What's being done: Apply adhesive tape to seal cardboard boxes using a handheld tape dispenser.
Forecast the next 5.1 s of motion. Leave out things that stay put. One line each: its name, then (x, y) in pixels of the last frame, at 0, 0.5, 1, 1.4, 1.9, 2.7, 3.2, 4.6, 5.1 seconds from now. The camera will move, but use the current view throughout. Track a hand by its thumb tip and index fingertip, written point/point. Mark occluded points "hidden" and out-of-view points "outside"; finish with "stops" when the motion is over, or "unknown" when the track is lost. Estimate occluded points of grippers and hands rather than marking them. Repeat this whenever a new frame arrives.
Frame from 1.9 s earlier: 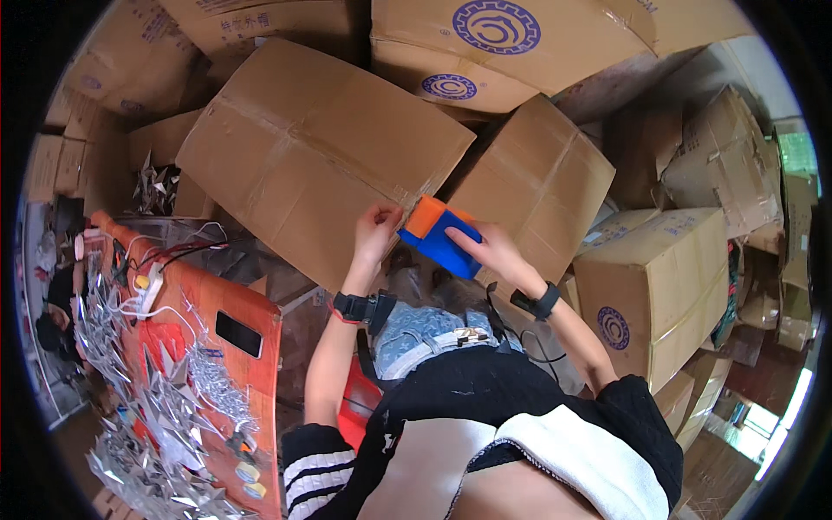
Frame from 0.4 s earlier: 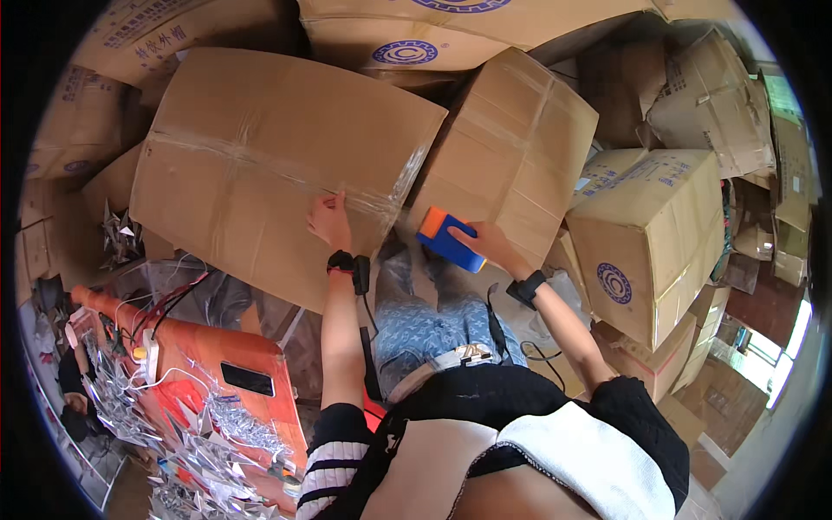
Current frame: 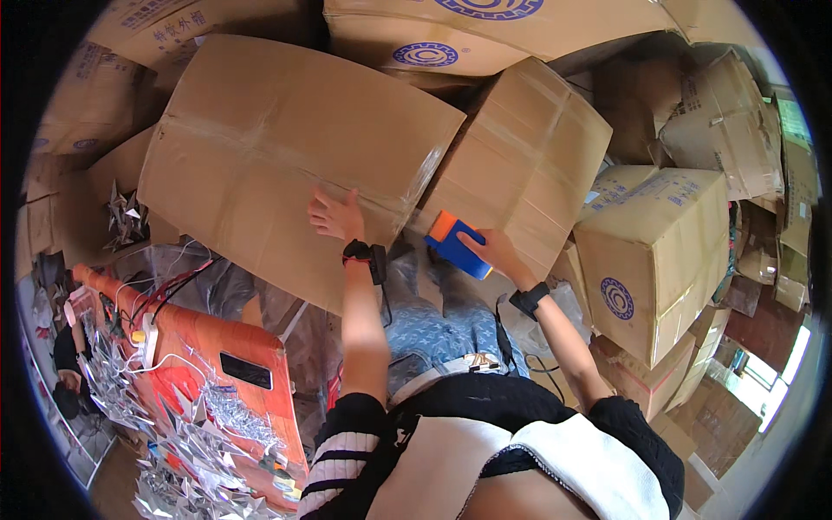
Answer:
blue and orange tape dispenser: (458, 244) (455, 244) (455, 241) (457, 245) (477, 250) (420, 225) (411, 222) (479, 289) (476, 265)
left hand: (341, 194)/(312, 193) (392, 191)/(376, 168) (411, 212)/(381, 186) (404, 216)/(378, 189) (393, 214)/(368, 187) (401, 214)/(372, 186) (401, 213)/(374, 186) (399, 291)/(398, 283) (346, 367)/(344, 366)
right hand: (460, 237)/(470, 240) (455, 235)/(467, 239) (455, 234)/(467, 241) (459, 242)/(470, 249) (474, 246)/(485, 253) (411, 216)/(418, 221) (400, 204)/(402, 207) (479, 278)/(480, 289) (468, 268)/(472, 254)

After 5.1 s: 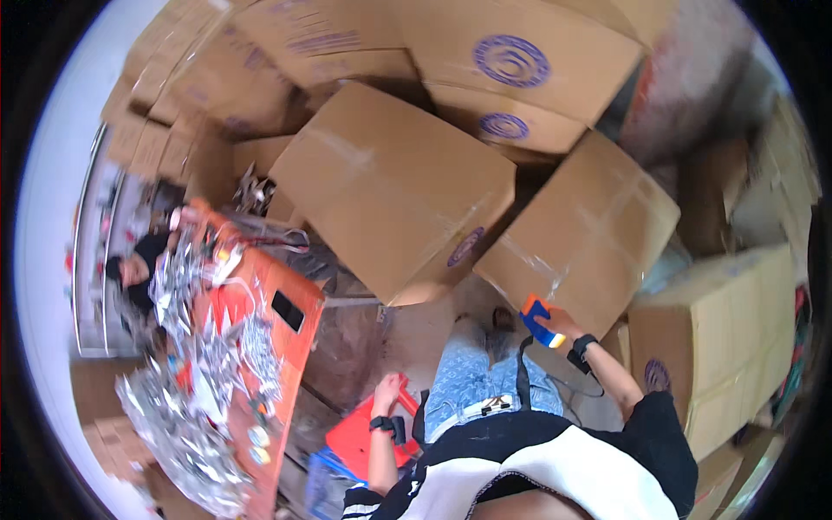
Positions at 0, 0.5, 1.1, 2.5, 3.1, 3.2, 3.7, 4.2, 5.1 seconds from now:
blue and orange tape dispenser: (542, 321) (491, 321) (397, 423) (336, 373) (376, 366) (367, 373) (431, 409) (694, 369) (725, 395)
left hand: (397, 375)/(395, 377) (413, 401)/(415, 394) (499, 472)/(499, 468) (410, 396)/(413, 387) (374, 472)/(377, 467) (368, 479)/(370, 475) (350, 445)/(352, 440) (356, 431)/(359, 425) (410, 428)/(412, 429)
right hand: (533, 319)/(541, 312) (492, 332)/(496, 315) (412, 416)/(392, 412) (358, 377)/(348, 361) (397, 370)/(389, 356) (392, 378)/(382, 366) (449, 413)/(443, 405) (680, 373)/(692, 370) (702, 382)/(711, 383)

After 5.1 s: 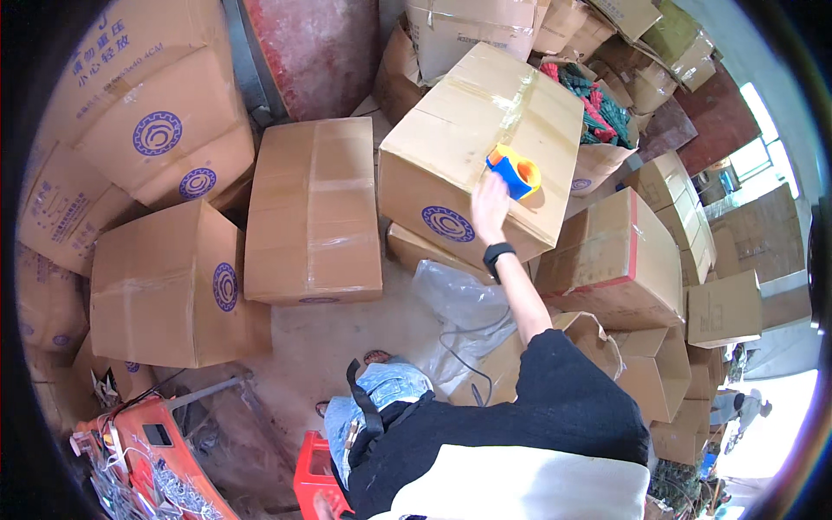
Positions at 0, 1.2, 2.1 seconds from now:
large taped brown cardboard box: (173, 286) (173, 286) (183, 313)
left hand: (306, 465)/(312, 464) (211, 367)/(213, 374) (226, 373)/(230, 398)
right hand: (475, 189)/(487, 181) (224, 213)/(220, 201) (220, 210)/(227, 201)

